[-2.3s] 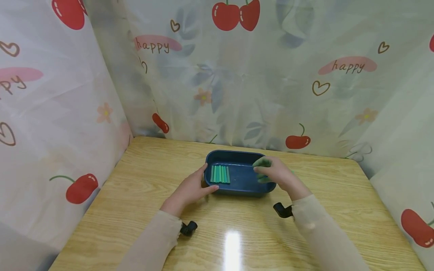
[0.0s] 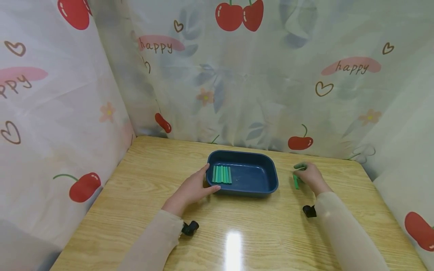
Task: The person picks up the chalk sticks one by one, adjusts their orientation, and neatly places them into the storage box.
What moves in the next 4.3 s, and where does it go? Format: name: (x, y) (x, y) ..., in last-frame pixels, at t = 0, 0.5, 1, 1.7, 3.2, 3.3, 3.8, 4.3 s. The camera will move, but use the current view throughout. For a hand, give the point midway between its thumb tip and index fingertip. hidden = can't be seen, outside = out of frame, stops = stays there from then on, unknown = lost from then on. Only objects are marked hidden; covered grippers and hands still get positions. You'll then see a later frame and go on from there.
green chalk stick: (296, 181) (296, 181) (296, 181) (295, 181) (290, 169) (288, 167) (280, 164) (269, 162)
right hand: (291, 168) (291, 171) (291, 173) (290, 173) (284, 159) (283, 158) (275, 155) (265, 153)

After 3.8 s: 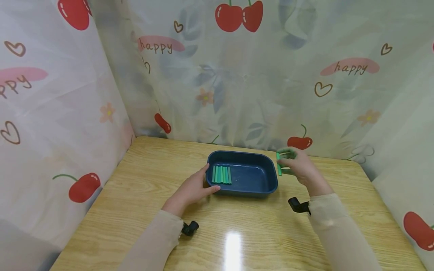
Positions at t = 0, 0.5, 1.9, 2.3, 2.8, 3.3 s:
green chalk stick: (279, 164) (268, 162) (237, 171) (235, 174) (233, 176) (233, 176)
right hand: (275, 155) (264, 153) (236, 164) stops

